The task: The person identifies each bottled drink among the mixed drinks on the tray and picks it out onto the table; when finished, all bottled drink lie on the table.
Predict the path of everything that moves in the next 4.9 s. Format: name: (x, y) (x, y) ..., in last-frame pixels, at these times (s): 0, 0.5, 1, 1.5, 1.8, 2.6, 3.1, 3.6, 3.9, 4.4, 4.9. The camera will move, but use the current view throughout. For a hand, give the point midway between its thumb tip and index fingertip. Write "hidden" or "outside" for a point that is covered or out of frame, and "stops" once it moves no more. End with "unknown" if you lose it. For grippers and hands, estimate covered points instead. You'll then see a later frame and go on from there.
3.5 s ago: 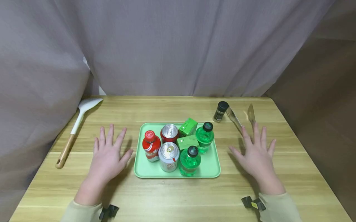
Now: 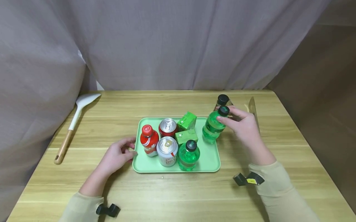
green soda bottle: (215, 124) (225, 119) (224, 119) (224, 118) stops
right hand: (223, 112) (232, 108) (232, 108) (232, 107) (232, 107) (238, 105) (215, 122) (203, 138) (198, 144) (195, 149) (193, 150)

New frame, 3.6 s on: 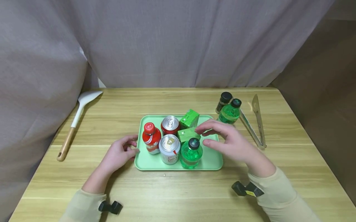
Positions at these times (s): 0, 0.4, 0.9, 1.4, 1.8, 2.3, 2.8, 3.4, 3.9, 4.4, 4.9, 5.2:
green soda bottle: (191, 153) (191, 153) (191, 153) (191, 153) (191, 154) (191, 153) (192, 153) (197, 151) (202, 148) (209, 144) (216, 137) (221, 135)
right hand: (206, 136) (201, 142) (197, 148) (196, 148) (195, 149) (195, 149) (196, 148) (202, 144) (208, 140) (216, 133) (224, 126) (230, 124)

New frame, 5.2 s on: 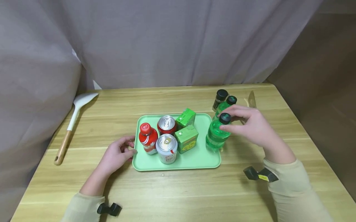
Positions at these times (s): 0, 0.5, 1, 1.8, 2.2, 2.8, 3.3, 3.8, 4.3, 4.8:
green soda bottle: (217, 133) (223, 130) (229, 130) (230, 129) (230, 129) (229, 129) stops
right hand: (226, 122) (232, 119) (237, 120) (239, 120) (239, 122) (238, 119) (233, 114) (226, 117) (215, 122) (204, 127)

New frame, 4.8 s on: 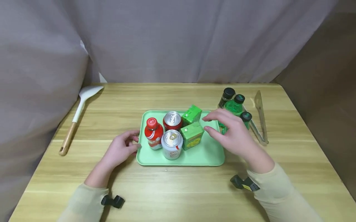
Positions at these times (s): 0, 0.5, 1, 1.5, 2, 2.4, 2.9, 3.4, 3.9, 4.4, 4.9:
red cola bottle: (154, 133) (154, 133) (154, 133) (154, 133) (154, 133) (154, 133) (154, 134) (149, 140) (143, 161) (154, 177) (178, 178)
right hand: (211, 124) (198, 122) (182, 124) (174, 126) (164, 130) (162, 128) (158, 129) (151, 135) (145, 157) (156, 173) (182, 174)

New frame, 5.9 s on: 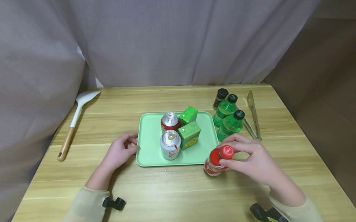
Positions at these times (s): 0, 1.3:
red cola bottle: (217, 161) (237, 144)
right hand: (225, 157) (245, 137)

